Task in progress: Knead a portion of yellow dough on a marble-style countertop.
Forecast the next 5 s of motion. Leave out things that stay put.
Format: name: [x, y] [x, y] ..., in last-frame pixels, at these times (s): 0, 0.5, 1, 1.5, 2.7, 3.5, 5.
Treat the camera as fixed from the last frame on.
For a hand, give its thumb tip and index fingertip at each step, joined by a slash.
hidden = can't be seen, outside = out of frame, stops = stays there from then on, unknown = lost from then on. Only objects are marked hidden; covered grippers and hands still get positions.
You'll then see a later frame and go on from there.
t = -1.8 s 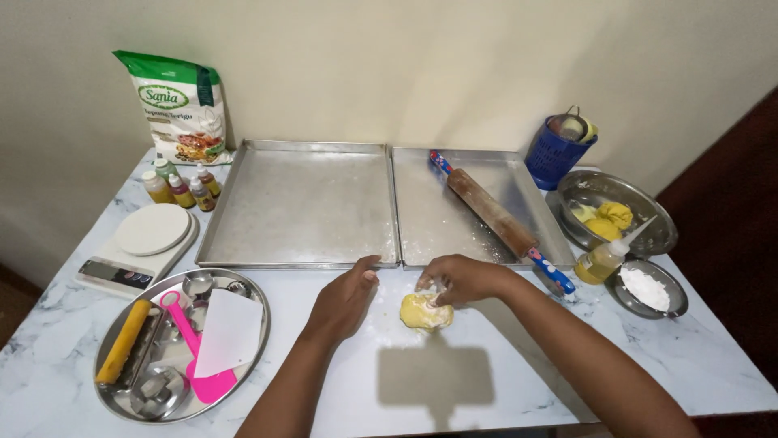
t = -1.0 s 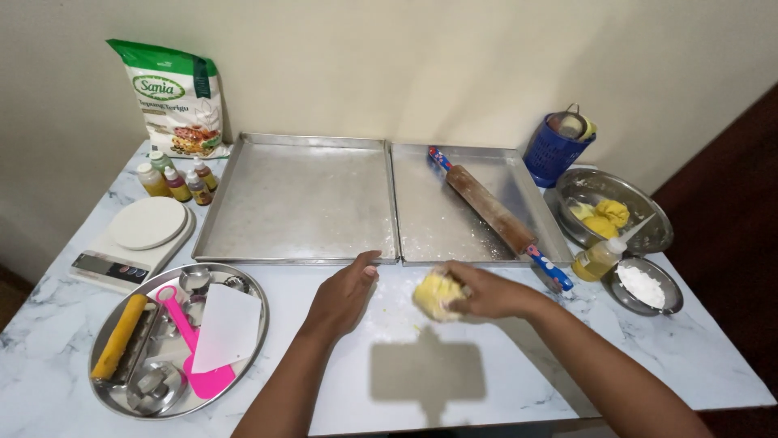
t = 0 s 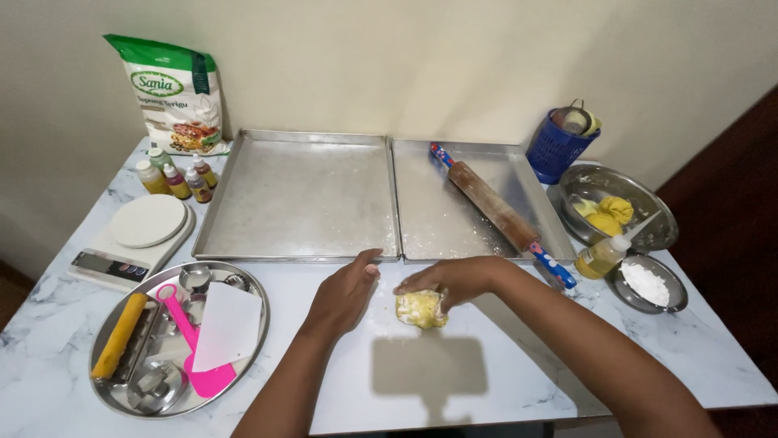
flour-dusted lump of yellow dough: [421, 308] [415, 311] [422, 309] [413, 315] [417, 284] [414, 288] [411, 289]
right hand: [442, 318]/[391, 292] [428, 316]/[408, 302] [430, 307]/[404, 277] [427, 331]/[410, 304] [425, 297]/[409, 258] [425, 292]/[409, 274] [425, 294]/[412, 278]

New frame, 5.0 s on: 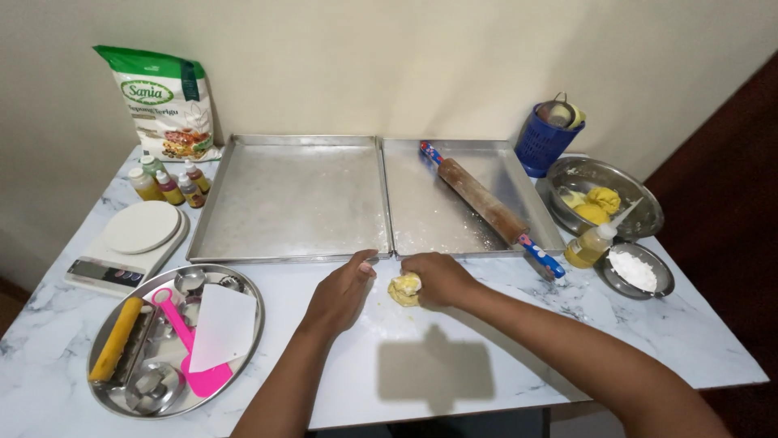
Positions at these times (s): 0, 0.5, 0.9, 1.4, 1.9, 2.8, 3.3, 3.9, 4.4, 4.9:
flour-dusted lump of yellow dough: [406, 290] [415, 291] [413, 292] [409, 300] [415, 301] [387, 271] [382, 283] [385, 288] [379, 301] [381, 304]
left hand: [369, 260]/[372, 253] [369, 261]/[372, 253] [369, 261]/[373, 253] [369, 261]/[373, 253] [369, 260]/[372, 252] [331, 248]/[343, 232] stops
right hand: [421, 294]/[407, 279] [427, 284]/[406, 277] [427, 304]/[409, 285] [428, 305]/[414, 295] [419, 304]/[402, 278] [383, 275]/[384, 256] [395, 291]/[383, 272] [395, 289]/[372, 269] [395, 314]/[372, 297] [394, 309]/[374, 287]

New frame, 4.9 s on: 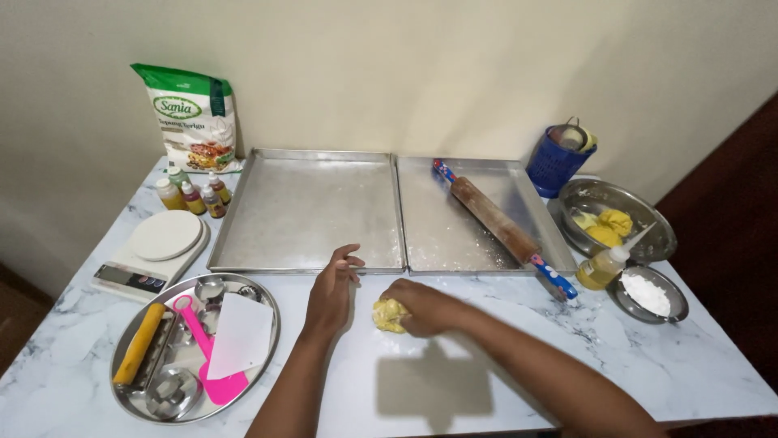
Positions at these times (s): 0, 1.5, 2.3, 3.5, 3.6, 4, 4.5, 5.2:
flour-dusted lump of yellow dough: [390, 315] [383, 322] [390, 325] [384, 330] [378, 333] [400, 301] [391, 333] [389, 334]
right hand: [404, 320]/[384, 298] [400, 324]/[391, 310] [400, 333]/[374, 315] [395, 343]/[372, 318] [387, 349]/[373, 324] [400, 306]/[399, 264] [393, 348]/[375, 313] [412, 339]/[377, 325]

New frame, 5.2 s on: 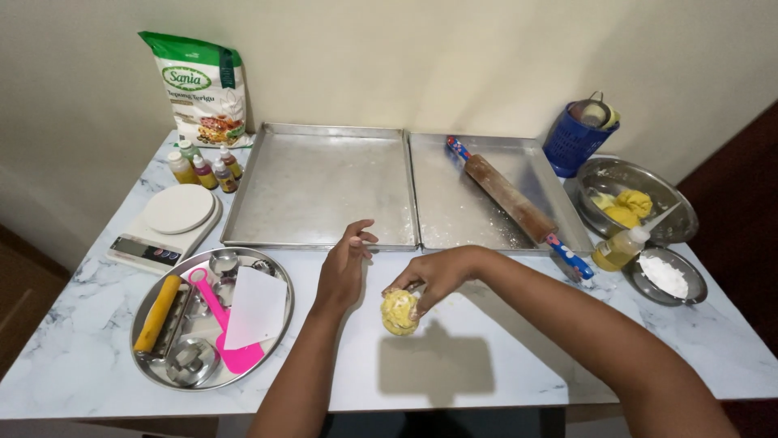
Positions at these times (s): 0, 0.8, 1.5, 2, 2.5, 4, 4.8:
flour-dusted lump of yellow dough: [400, 313] [399, 322] [402, 325] [403, 331] [408, 329] [465, 286] [464, 287]
right hand: [423, 317]/[388, 303] [409, 323]/[401, 312] [413, 325]/[383, 297] [419, 336]/[389, 310] [419, 340]/[410, 313] [471, 304]/[450, 249] [484, 278]/[474, 254]

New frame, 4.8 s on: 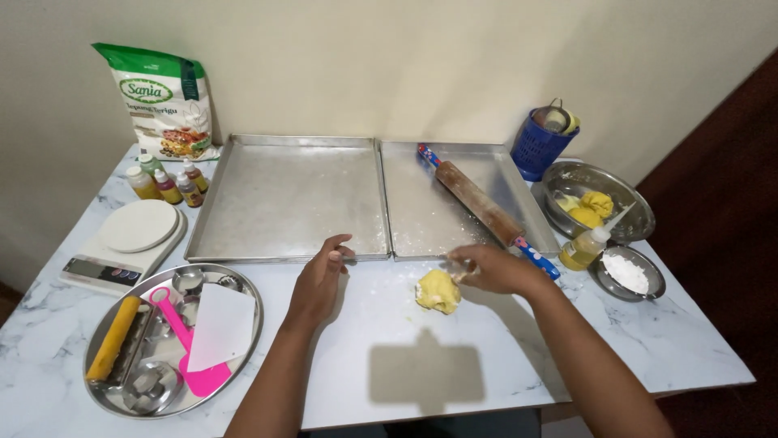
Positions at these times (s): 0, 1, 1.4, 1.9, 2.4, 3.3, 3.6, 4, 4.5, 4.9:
flour-dusted lump of yellow dough: [438, 292] [414, 309] [416, 322] [415, 335] [441, 282] [434, 293] [424, 292] [416, 297] [425, 300] [414, 309]
right hand: [457, 282]/[447, 260] [432, 322]/[420, 300] [429, 320]/[418, 286] [419, 356]/[418, 320] [444, 304]/[437, 268] [457, 309]/[411, 273] [444, 307]/[410, 278] [429, 304]/[409, 288] [439, 300]/[432, 248] [414, 334]/[419, 297]

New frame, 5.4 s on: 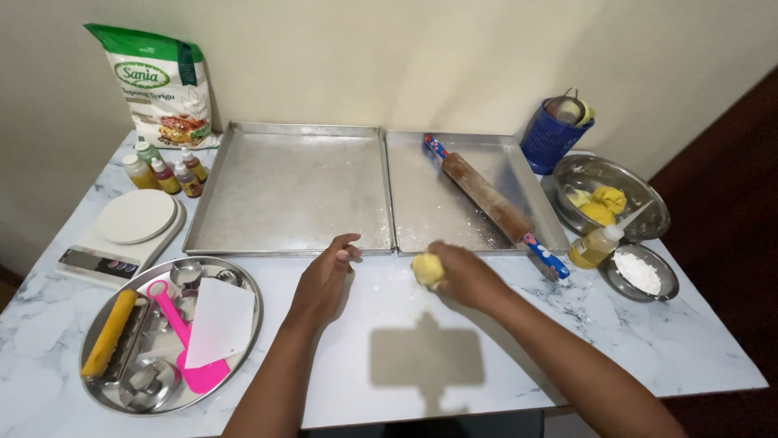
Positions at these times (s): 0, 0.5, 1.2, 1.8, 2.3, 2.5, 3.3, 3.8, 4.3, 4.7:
flour-dusted lump of yellow dough: [428, 270] [425, 302] [415, 305] [413, 302] [407, 303] [404, 302] [406, 302] [401, 301] [407, 298] [407, 298]
left hand: [346, 245]/[359, 239] [348, 245]/[359, 240] [348, 246]/[361, 241] [347, 249]/[359, 244] [363, 252]/[370, 249] [361, 253]/[370, 250] [355, 250]/[364, 248] [349, 250]/[360, 249] [359, 256]/[366, 251] [374, 267]/[375, 260]
right hand: [430, 290]/[429, 259] [442, 304]/[424, 277] [427, 315]/[410, 286] [437, 298]/[403, 272] [414, 304]/[408, 281] [410, 290]/[406, 280] [404, 295]/[405, 281] [401, 298]/[399, 283] [480, 284]/[466, 268] [617, 265]/[610, 254]

